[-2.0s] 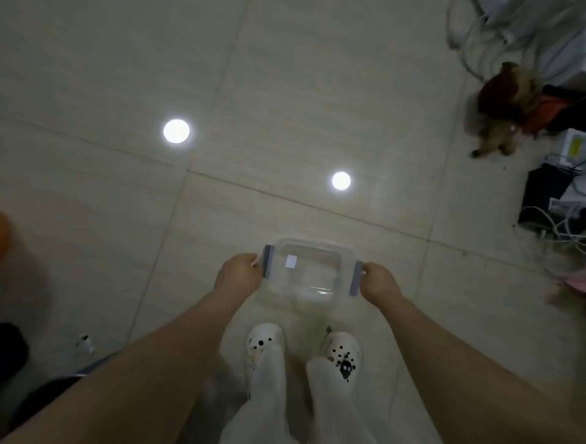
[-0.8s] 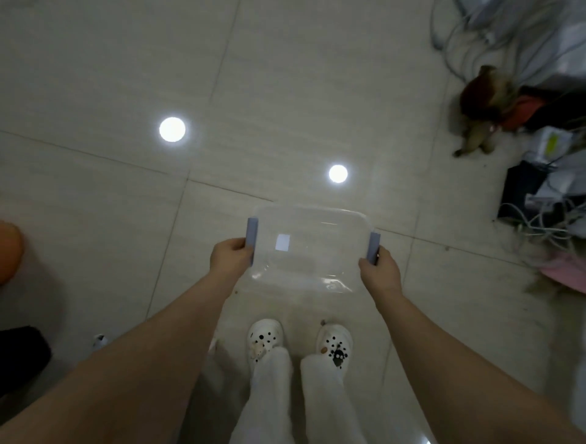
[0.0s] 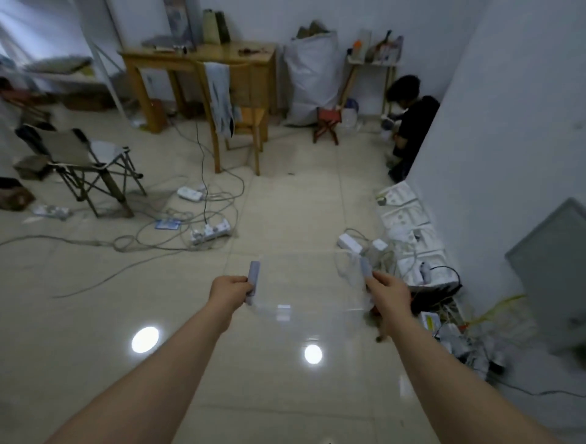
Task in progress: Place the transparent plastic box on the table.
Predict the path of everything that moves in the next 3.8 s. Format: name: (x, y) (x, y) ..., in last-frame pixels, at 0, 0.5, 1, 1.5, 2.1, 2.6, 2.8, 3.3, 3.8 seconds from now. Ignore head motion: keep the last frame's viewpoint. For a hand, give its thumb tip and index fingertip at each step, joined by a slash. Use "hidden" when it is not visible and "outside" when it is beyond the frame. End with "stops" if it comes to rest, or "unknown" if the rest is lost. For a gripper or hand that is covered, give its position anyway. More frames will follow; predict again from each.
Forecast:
transparent plastic box with grey latches: (309, 291) (318, 169) (306, 117) (319, 84) (303, 60) (283, 48) (274, 47) (254, 34) (232, 34)
left hand: (251, 293)/(254, 296) (278, 166)/(272, 164) (280, 108)/(275, 108) (299, 73)/(297, 73) (287, 52)/(285, 53) (270, 39)/(269, 39) (262, 37)/(261, 38) (246, 24)/(246, 24) (222, 24)/(224, 22)
right hand: (364, 273)/(363, 289) (363, 162)/(361, 164) (337, 114)/(337, 118) (343, 79)/(342, 79) (321, 51)/(320, 50) (298, 38)/(298, 39) (289, 36)/(289, 37) (268, 25)/(266, 24) (246, 24)/(246, 25)

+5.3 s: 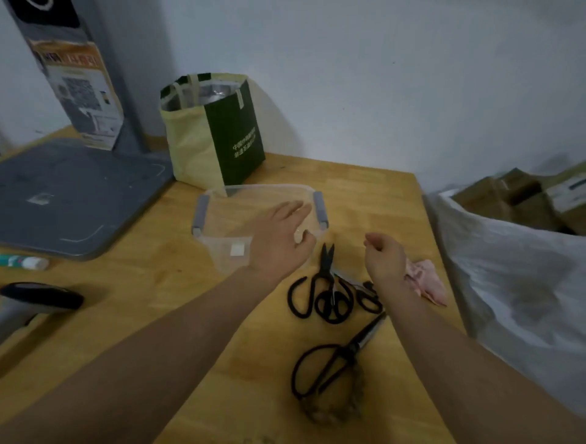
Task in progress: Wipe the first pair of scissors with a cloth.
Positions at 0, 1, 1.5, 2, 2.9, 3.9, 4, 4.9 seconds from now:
large black scissors with one wrapped handle: (339, 363) (339, 363) (339, 363) (339, 363) (331, 308) (305, 303) (300, 303) (304, 302)
pink cloth: (425, 280) (425, 280) (395, 274) (423, 328) (367, 419) (338, 390) (344, 385) (343, 363)
left hand: (310, 231)/(307, 210) (313, 323)/(315, 298) (334, 293)/(337, 279) (341, 360)/(334, 334) (301, 321)/(308, 315) (315, 330)/(315, 318) (308, 327)/(306, 315) (308, 321)/(312, 313)
right hand: (372, 245)/(368, 236) (412, 315)/(405, 295) (407, 273)/(406, 262) (460, 301)/(464, 309) (330, 343)/(330, 345) (326, 328)/(311, 338) (335, 328)/(324, 331) (304, 312)/(300, 303)

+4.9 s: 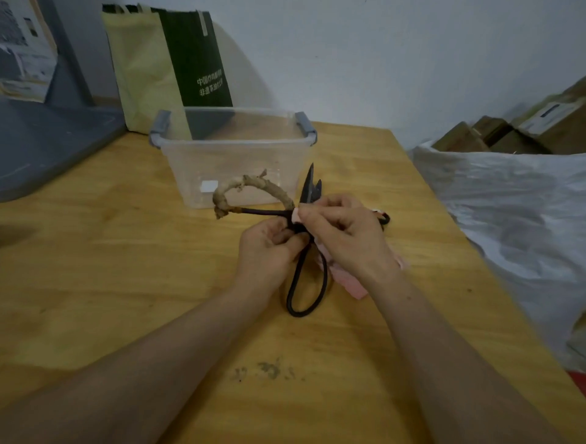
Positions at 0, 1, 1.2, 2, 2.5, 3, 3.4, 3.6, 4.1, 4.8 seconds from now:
pink cloth: (351, 273) (374, 261) (374, 263) (376, 260) (345, 273) (344, 272) (346, 267) (341, 273) stops
left hand: (304, 234)/(308, 225) (313, 245)/(320, 227) (316, 249)/(318, 230) (315, 249)/(318, 230) (317, 251)/(320, 233) (318, 252)/(318, 235) (316, 252)/(315, 233) (314, 253)/(315, 235) (314, 254)/(318, 239) (314, 251)/(316, 232)
right hand: (300, 211)/(293, 205) (302, 206)/(308, 206) (306, 210)/(310, 214) (301, 209)/(307, 210) (304, 214)/(313, 217) (305, 221)/(310, 222) (321, 217)/(321, 221) (299, 234)/(302, 230) (307, 236)/(309, 231) (308, 220)/(315, 221)

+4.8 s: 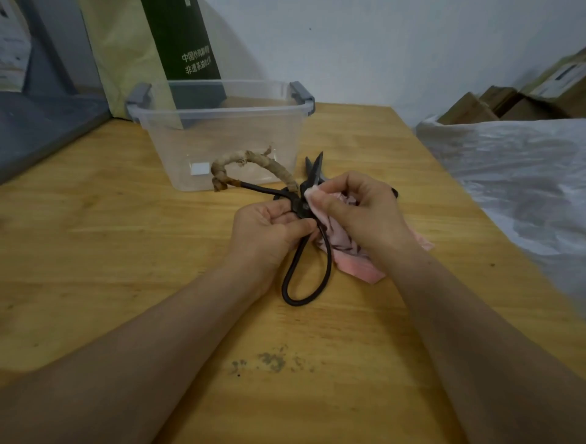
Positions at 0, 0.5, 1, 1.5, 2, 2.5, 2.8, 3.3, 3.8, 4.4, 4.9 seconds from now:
pink cloth: (347, 246) (394, 238) (393, 237) (352, 244) (351, 244) (361, 235) (361, 247) (352, 246) (358, 235) (363, 245) (361, 251)
left hand: (318, 227)/(319, 205) (319, 228)/(320, 208) (316, 227)/(316, 210) (310, 222)/(318, 204) (311, 220)/(316, 202) (315, 223)/(319, 210) (311, 215)/(312, 203) (307, 218)/(307, 209) (307, 216)/(308, 208) (315, 212)/(316, 200) (311, 213)/(313, 204)
right hand: (309, 193)/(317, 193) (305, 181)/(320, 194) (305, 186)/(311, 192) (310, 201)/(311, 191) (313, 184)/(317, 191) (348, 165)/(341, 156) (317, 197)/(313, 179) (321, 201)/(317, 200) (342, 177)/(337, 169) (324, 197)/(318, 190) (311, 200)/(312, 206)

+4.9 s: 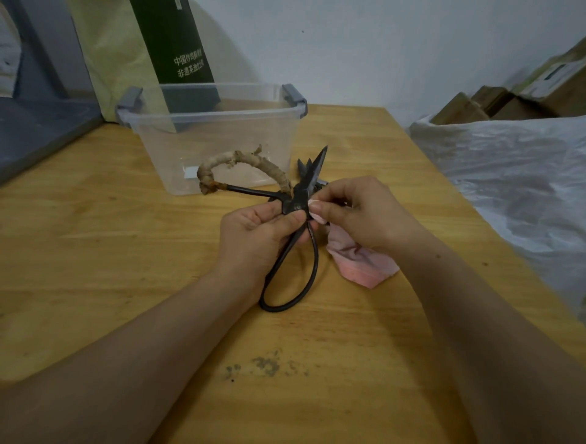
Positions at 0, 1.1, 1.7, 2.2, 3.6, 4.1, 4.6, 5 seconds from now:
large black scissors with one wrapped handle: (293, 205) (288, 202) (288, 207) (287, 206) (276, 200) (273, 198) (282, 198) (282, 203)
pink cloth: (354, 253) (361, 248) (358, 252) (356, 253) (375, 224) (362, 232) (362, 222) (383, 201)
left hand: (304, 216)/(306, 207) (299, 212)/(308, 212) (297, 217)/(301, 210) (298, 217)/(302, 211) (286, 206)/(286, 204) (282, 206)/(284, 201) (292, 207)/(292, 203) (290, 211)/(278, 206)
right hand: (304, 202)/(305, 209) (321, 202)/(314, 193) (318, 212)/(318, 215) (311, 214)/(309, 214) (357, 158)/(354, 142) (340, 206)/(338, 199) (343, 184)/(350, 179) (388, 151)/(387, 142)

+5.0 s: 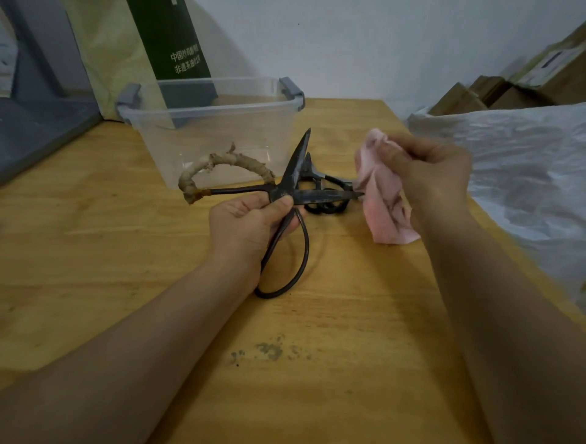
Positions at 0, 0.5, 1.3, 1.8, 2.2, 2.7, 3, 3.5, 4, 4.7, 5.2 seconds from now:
pink cloth: (381, 190) (353, 214) (347, 225) (344, 225) (354, 229) (353, 229) (343, 224) (351, 225) (364, 229) (336, 220) (334, 214)
left hand: (290, 203)/(278, 198) (301, 203)/(306, 199) (301, 207)/(306, 201) (295, 204)/(299, 200) (294, 205)/(299, 199) (290, 205)/(288, 200) (291, 202)/(294, 197) (287, 197)/(288, 192) (287, 203)/(288, 198) (296, 198)/(302, 194) (290, 199)/(300, 192)
right hand: (384, 142)/(384, 133) (313, 189)/(314, 183) (308, 203)/(309, 204) (304, 201)/(303, 196) (321, 205)/(316, 200) (321, 207)/(316, 199) (307, 200)/(303, 195) (316, 199)/(313, 192) (337, 209)/(329, 198) (293, 192)/(293, 188) (301, 188)/(301, 181)

